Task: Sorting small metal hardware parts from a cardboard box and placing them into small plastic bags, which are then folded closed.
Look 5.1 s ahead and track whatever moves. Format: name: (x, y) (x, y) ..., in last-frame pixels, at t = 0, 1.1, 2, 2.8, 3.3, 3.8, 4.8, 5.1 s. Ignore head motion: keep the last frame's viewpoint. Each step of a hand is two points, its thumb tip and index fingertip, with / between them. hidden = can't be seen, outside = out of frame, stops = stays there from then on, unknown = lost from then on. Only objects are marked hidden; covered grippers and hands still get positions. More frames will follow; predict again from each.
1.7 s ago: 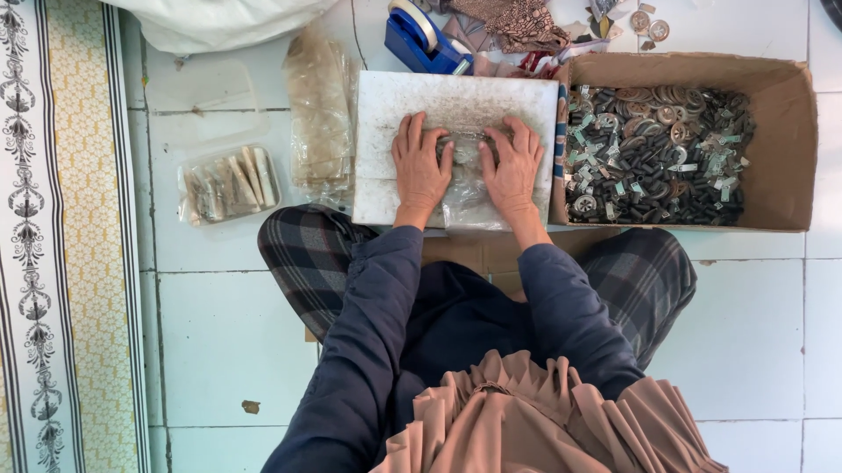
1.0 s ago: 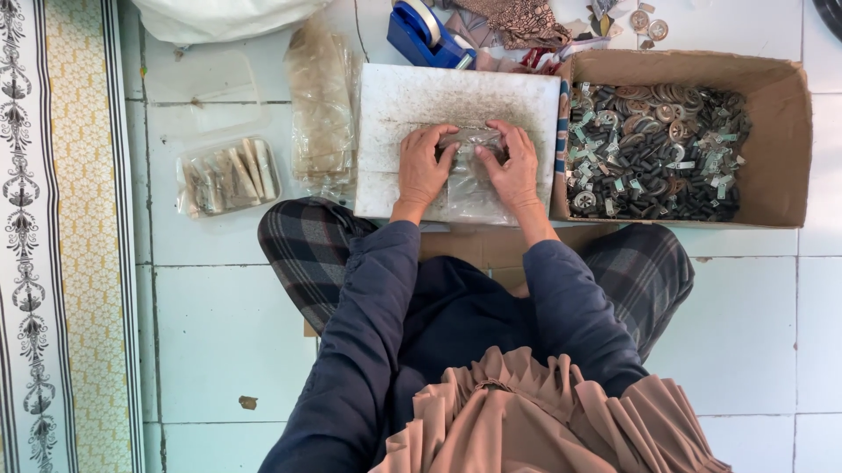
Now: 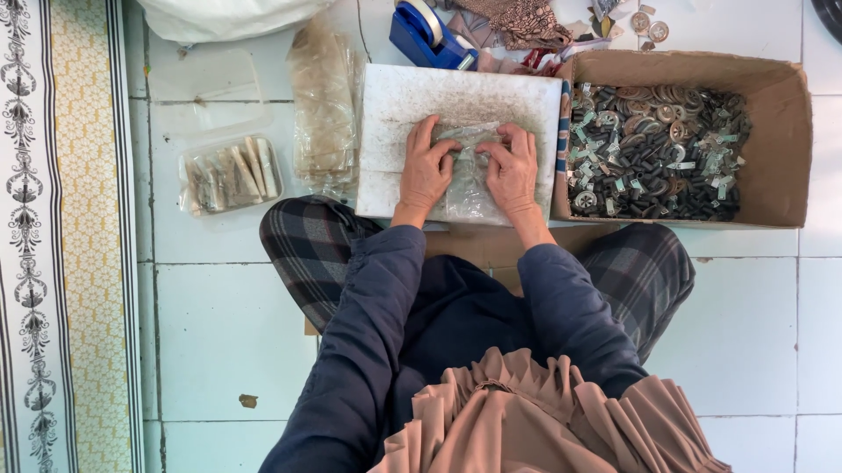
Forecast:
left hand: (445, 153)/(457, 148) (450, 154)/(465, 145) (476, 113)/(474, 106) (471, 173)/(470, 153) (472, 210)/(471, 170) (441, 222)/(468, 212) (455, 174)/(451, 176) (468, 174)/(453, 148)
right hand: (496, 150)/(480, 150) (506, 169)/(493, 171) (502, 170)/(497, 156) (508, 169)/(500, 157) (484, 197)/(487, 169) (502, 226)/(478, 207) (503, 196)/(507, 176) (501, 191)/(498, 176)

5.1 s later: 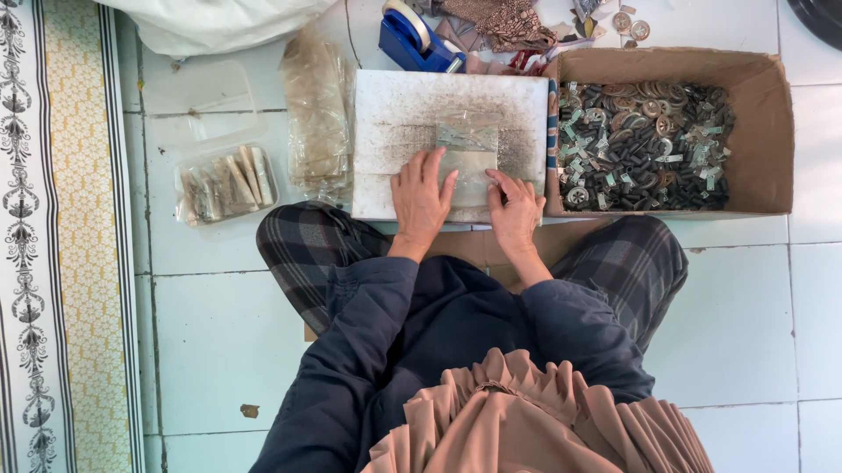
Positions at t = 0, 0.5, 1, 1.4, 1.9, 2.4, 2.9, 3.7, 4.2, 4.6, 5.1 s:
small clear plastic bag: (467, 167) (466, 162) (467, 161) (464, 162) (464, 162) (467, 155) (467, 155) (468, 150) (467, 148) (467, 148) (467, 172)
left hand: (457, 172)/(442, 147) (477, 196)/(475, 160) (468, 203)/(461, 159) (462, 209)/(458, 188) (458, 197)/(451, 192) (455, 177)/(451, 171) (444, 152)/(439, 159) (454, 165)/(461, 155) (456, 170)/(453, 167) (456, 166)/(455, 163) (451, 194)/(453, 192)
right hand: (491, 188)/(487, 174) (484, 182)/(484, 162) (459, 192)/(476, 157) (459, 192)/(477, 157) (457, 209)/(474, 157) (482, 177)/(483, 177) (483, 170)/(497, 173) (487, 168)/(479, 156) (473, 181)/(479, 153) (482, 172)/(479, 157) (489, 201)/(484, 189)

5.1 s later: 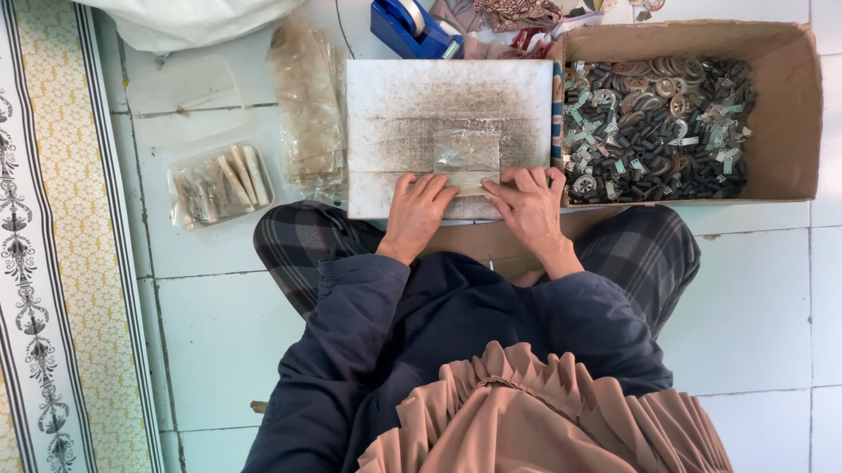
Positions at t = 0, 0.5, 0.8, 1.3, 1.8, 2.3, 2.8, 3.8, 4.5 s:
left hand: (451, 192)/(452, 190) (444, 195)/(437, 193) (442, 190)/(434, 195) (447, 193)/(451, 188) (449, 191)/(444, 187) (442, 181)/(429, 183) (447, 186)/(451, 178) (442, 166)/(458, 167) (440, 169)/(461, 171)
right hand: (490, 198)/(486, 186) (496, 192)/(499, 188) (495, 192)/(505, 188) (492, 193)/(492, 189) (490, 195)/(496, 183) (494, 182)/(502, 180) (494, 184)/(495, 178) (494, 169)/(508, 165) (467, 35)/(467, 28)

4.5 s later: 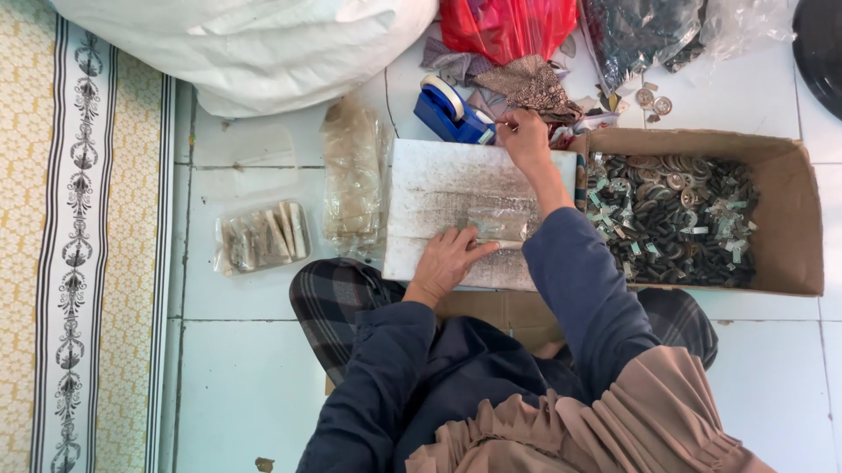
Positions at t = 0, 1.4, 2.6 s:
piece of clear tape: (491, 125) (494, 129) (517, 230)
right hand: (500, 125)/(501, 120) (490, 138)/(497, 141) (523, 233)/(524, 227)

